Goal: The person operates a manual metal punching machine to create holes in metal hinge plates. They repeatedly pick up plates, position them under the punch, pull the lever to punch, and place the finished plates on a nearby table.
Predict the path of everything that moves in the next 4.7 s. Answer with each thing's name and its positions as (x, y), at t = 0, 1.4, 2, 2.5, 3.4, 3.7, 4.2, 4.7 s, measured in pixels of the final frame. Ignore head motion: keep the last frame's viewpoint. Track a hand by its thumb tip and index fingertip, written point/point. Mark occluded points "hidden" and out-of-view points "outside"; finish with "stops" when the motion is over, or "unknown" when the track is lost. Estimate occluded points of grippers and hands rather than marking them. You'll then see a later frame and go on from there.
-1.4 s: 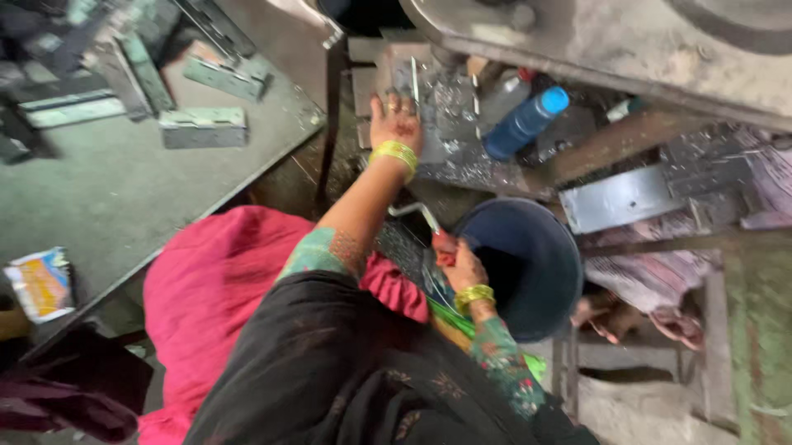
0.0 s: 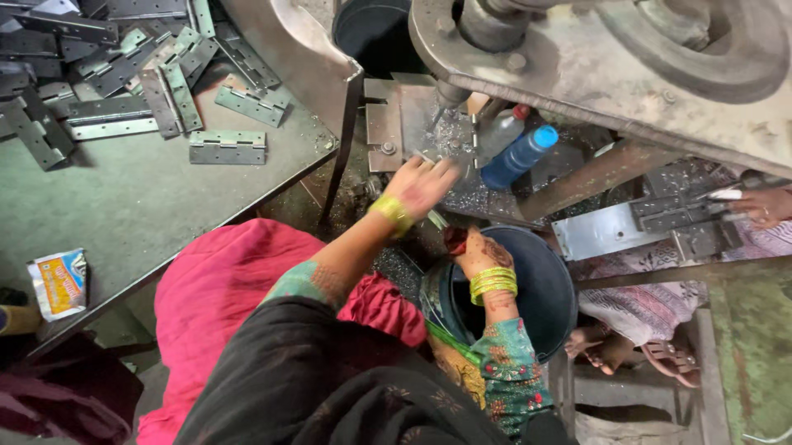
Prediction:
bent metal lever with red grip: (444, 227) (443, 233) (442, 245) (439, 247) (438, 255) (437, 257) (450, 236) (449, 236)
steel hinge plate: (429, 164) (422, 158) (421, 154) (417, 139) (416, 110) stops
steel hinge plate: (228, 147) (228, 147) (228, 147) (228, 147) (228, 147) (228, 147) (245, 150) (261, 179)
left hand: (441, 190)/(452, 173) (413, 147)/(408, 145) (414, 182)/(413, 161) (421, 167)/(410, 166) (419, 145)/(413, 131) (410, 138)/(412, 120) (238, 155)/(232, 135) (255, 180)/(236, 159)
right hand: (451, 251)/(468, 242) (452, 262)/(464, 244) (441, 275)/(458, 261) (434, 275)/(451, 273) (439, 275)/(458, 268) (431, 278)/(452, 268) (455, 258)/(471, 251) (449, 261)/(469, 252)

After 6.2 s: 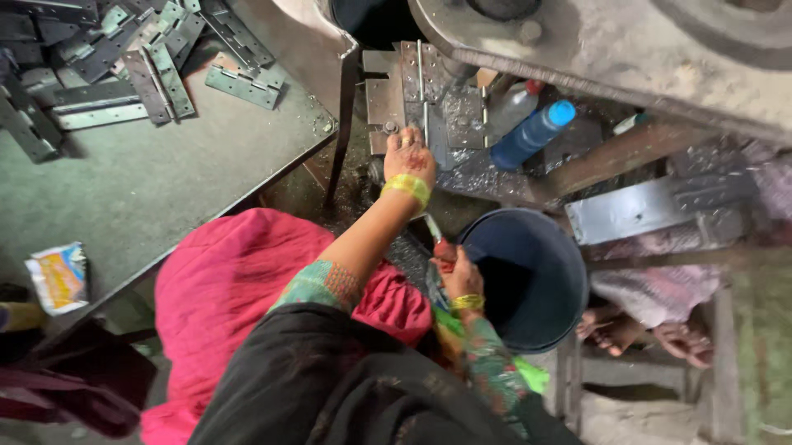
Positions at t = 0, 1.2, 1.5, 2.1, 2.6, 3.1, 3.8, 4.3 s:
bent metal lever with red grip: (438, 237) (449, 226) (443, 239) (451, 231) (446, 221) (441, 220) (430, 222) (436, 218)
steel hinge plate: (427, 131) (426, 105) (426, 103) (422, 87) (423, 119) (441, 153) (414, 148) (420, 142)
left hand: (424, 154)/(417, 145) (424, 136)/(415, 141) (408, 131)/(408, 111) (418, 118)/(414, 103) (411, 153)/(412, 134) (435, 152)/(432, 137) (400, 173)/(401, 152) (405, 164)/(402, 144)
right hand: (436, 258)/(460, 249) (442, 258)/(463, 255) (437, 260)/(460, 255) (442, 259)/(466, 253) (448, 249)/(466, 244) (444, 240)/(454, 241) (434, 246)/(450, 238) (443, 245)/(457, 229)

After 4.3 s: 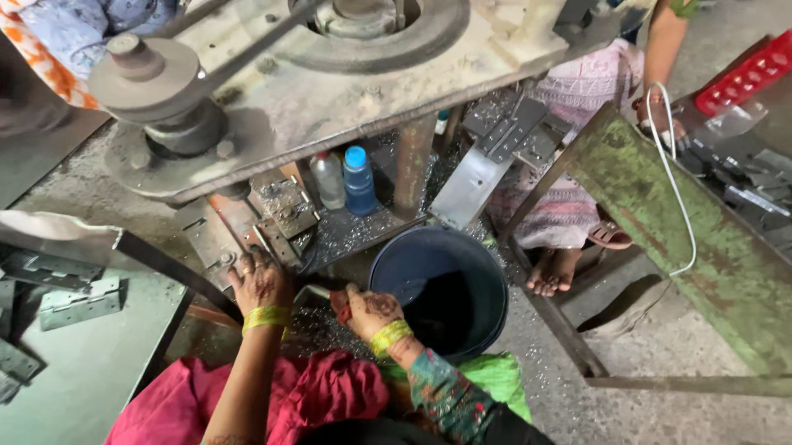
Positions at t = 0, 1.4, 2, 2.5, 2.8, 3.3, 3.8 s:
bent metal lever with red grip: (329, 294) (335, 294) (336, 295) (337, 296) (338, 297) (330, 284) (317, 282)
right hand: (350, 313)/(354, 290) (352, 311)/(359, 293) (349, 314)/(359, 295) (351, 318)/(360, 296) (352, 319)/(362, 297) (339, 295)/(347, 280) (319, 287)/(335, 275)

